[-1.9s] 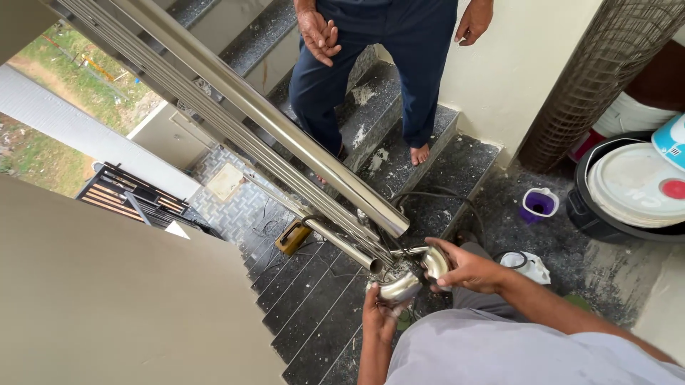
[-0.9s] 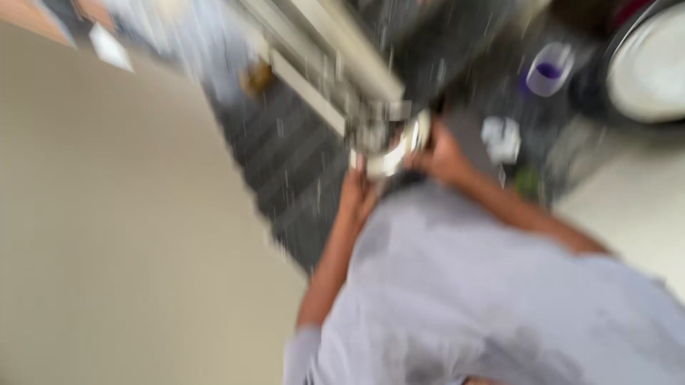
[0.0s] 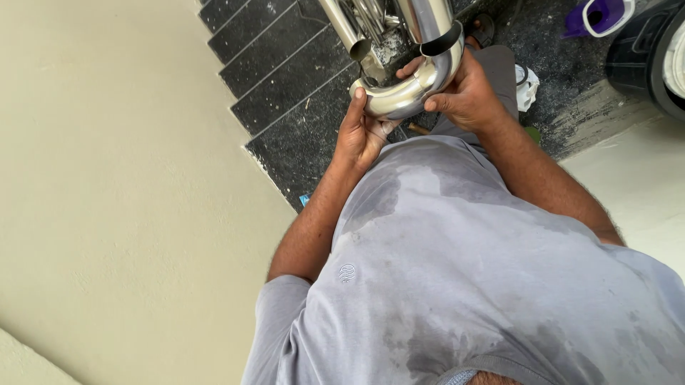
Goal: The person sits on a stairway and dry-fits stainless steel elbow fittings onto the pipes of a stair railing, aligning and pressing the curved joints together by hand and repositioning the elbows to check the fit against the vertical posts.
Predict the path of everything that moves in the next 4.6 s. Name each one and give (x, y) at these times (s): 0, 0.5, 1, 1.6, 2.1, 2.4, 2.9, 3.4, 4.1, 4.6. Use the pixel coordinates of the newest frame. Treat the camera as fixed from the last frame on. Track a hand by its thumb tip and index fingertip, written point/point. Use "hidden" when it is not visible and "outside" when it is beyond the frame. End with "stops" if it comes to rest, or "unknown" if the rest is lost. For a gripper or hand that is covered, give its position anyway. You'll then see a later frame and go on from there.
stainless steel elbow fitting: (385, 102) (386, 103) (391, 100) (406, 108) (399, 107) (381, 99) (362, 94) (314, 87) (317, 80) outside
stainless steel elbow fitting: (441, 59) (440, 67) (452, 63) (444, 82) (454, 69) (453, 70) (453, 68) (499, 63) (484, 53) (491, 70)
left hand: (358, 91)/(379, 85) (351, 92)/(377, 94) (363, 109)/(347, 88) (388, 127)/(393, 91) (392, 124)/(390, 91) (387, 119)/(374, 89) (367, 104)/(377, 85) (294, 80)/(324, 70) (300, 72)/(327, 64) outside
right hand: (425, 104)/(424, 46) (418, 111)/(421, 50) (427, 108)/(432, 54) (427, 118)/(430, 72) (434, 104)/(437, 62) (433, 100)/(438, 63) (430, 101)/(437, 63) (520, 55)/(490, 45) (511, 32)/(466, 33) (502, 58)/(481, 57)

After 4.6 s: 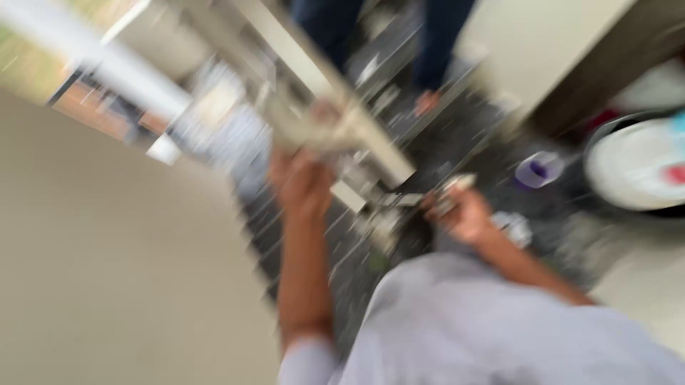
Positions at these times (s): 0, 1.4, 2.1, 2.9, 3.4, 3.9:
stainless steel elbow fitting: (305, 130) (376, 144) (351, 193) (341, 221) (364, 217) (363, 240)
stainless steel elbow fitting: (452, 194) (467, 193) (464, 194) (488, 171) (443, 214) (413, 232)
left hand: (308, 159)/(303, 125) (407, 112)/(354, 134) (360, 203)/(366, 183) (312, 216)/(338, 204) (347, 208)/(357, 203) (359, 229)/(367, 224)
right hand: (455, 184)/(441, 188) (472, 182)/(459, 187) (467, 182)/(452, 189) (504, 158)/(474, 163) (444, 198)/(428, 209) (422, 246)/(404, 224)

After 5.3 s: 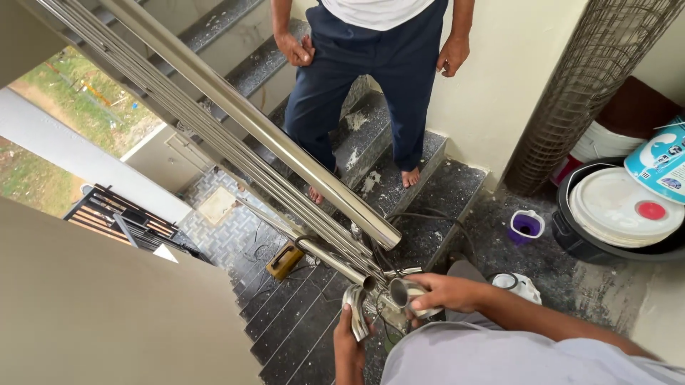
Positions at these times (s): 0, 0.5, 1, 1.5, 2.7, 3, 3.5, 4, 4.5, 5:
stainless steel elbow fitting: (355, 310) (382, 310) (388, 313) (395, 318) (371, 317) (364, 342) (379, 315) (398, 314) (399, 316) (395, 312)
stainless steel elbow fitting: (413, 296) (431, 299) (427, 303) (429, 294) outside (383, 309) (424, 303) (446, 304) (436, 309) (430, 302)
left hand: (347, 306)/(362, 307) (384, 316)/(384, 318) (386, 315)/(388, 320) (388, 327)/(390, 317) (356, 324)/(367, 331) (353, 333)/(364, 327) (367, 310)/(367, 306) (373, 302)/(383, 301) (373, 303)/(386, 310) (379, 306)/(390, 307)
right hand: (414, 305)/(396, 296) (427, 305)/(418, 299) (423, 315)/(415, 302) (420, 286)/(417, 290) outside (401, 334)/(358, 309) (418, 315)/(410, 295) (439, 304)/(436, 294) (429, 311)/(425, 300) (422, 312)/(416, 293)

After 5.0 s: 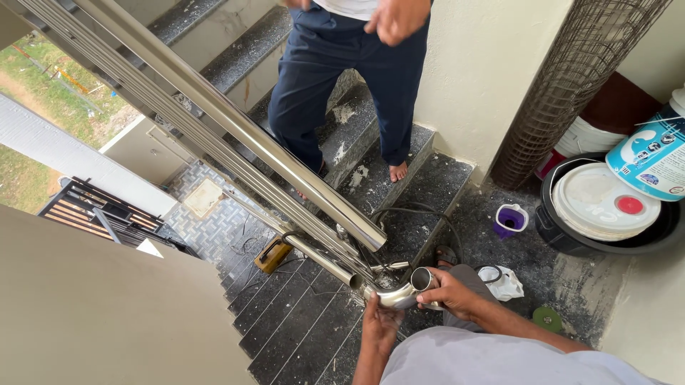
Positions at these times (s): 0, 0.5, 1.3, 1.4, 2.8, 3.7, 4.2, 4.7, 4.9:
stainless steel elbow fitting: (390, 297) (376, 297) (358, 307) (374, 317) (380, 302) (382, 302) stops
stainless steel elbow fitting: (426, 288) (436, 276) hidden hidden (435, 268) (416, 275) stops
left hand: (373, 292)/(384, 293) (368, 292)/(378, 290) (345, 294)/(354, 290) (349, 301)/(370, 299) (371, 291)/(379, 288) (387, 296)/(396, 289) (382, 291)/(396, 285) stops
right hand: (419, 298)/(411, 278) (431, 271)/(427, 264) unknown

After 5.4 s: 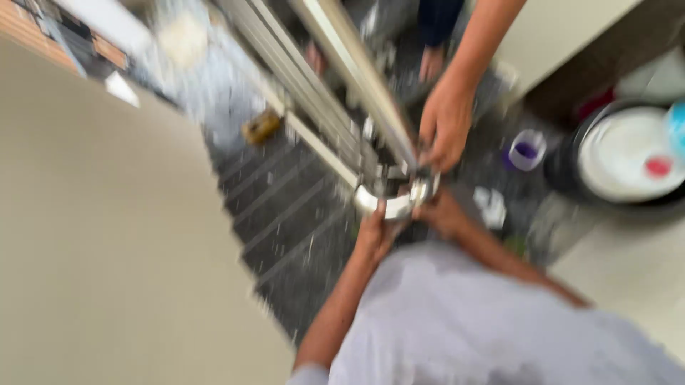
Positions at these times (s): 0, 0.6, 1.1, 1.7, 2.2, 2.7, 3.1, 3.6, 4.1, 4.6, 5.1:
stainless steel elbow fitting: (381, 205) (376, 224) (385, 227) (386, 224) (386, 225) (382, 223) (380, 225) (380, 221) (385, 227) (375, 225) (373, 226)
stainless steel elbow fitting: (424, 186) (440, 194) (425, 198) (428, 205) (429, 203) (428, 201) (427, 202) (428, 199) (429, 199) (423, 201) (419, 203)
left hand: (380, 202)/(394, 196) (380, 219)/(384, 218) (386, 218)/(383, 215) (370, 211)/(383, 212) (368, 212)/(379, 213) (366, 211)/(377, 213) (365, 212)/(378, 214) (364, 210)/(376, 209) (368, 214)/(369, 211) (353, 206)/(365, 207) (353, 208)/(362, 210)
right hand: (412, 212)/(411, 185) (427, 210)/(426, 194) (418, 215)/(416, 206) (418, 215)/(412, 200) (415, 219)/(409, 204) (416, 218)/(414, 200) (415, 218)/(409, 203) (415, 217)/(410, 204) (418, 218)/(416, 197) (411, 217)/(410, 198) (408, 216)/(407, 201)

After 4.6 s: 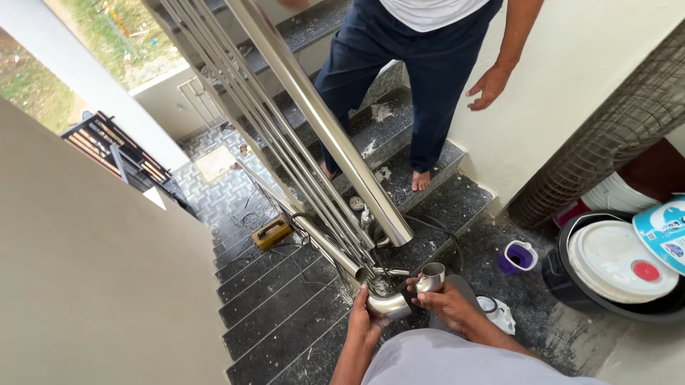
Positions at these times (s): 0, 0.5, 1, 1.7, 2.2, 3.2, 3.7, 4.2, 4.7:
stainless steel elbow fitting: (430, 279) (427, 281) (422, 284) (428, 284) (427, 285) (427, 286) (424, 287) stops
right hand: (420, 296)/(418, 277) (417, 294)/(415, 279) (423, 284)/(411, 281) (417, 299)/(417, 276) (415, 302)/(416, 279) (415, 302)/(413, 282) (412, 304)/(412, 280) (409, 306)/(407, 283) (408, 309)/(405, 286)

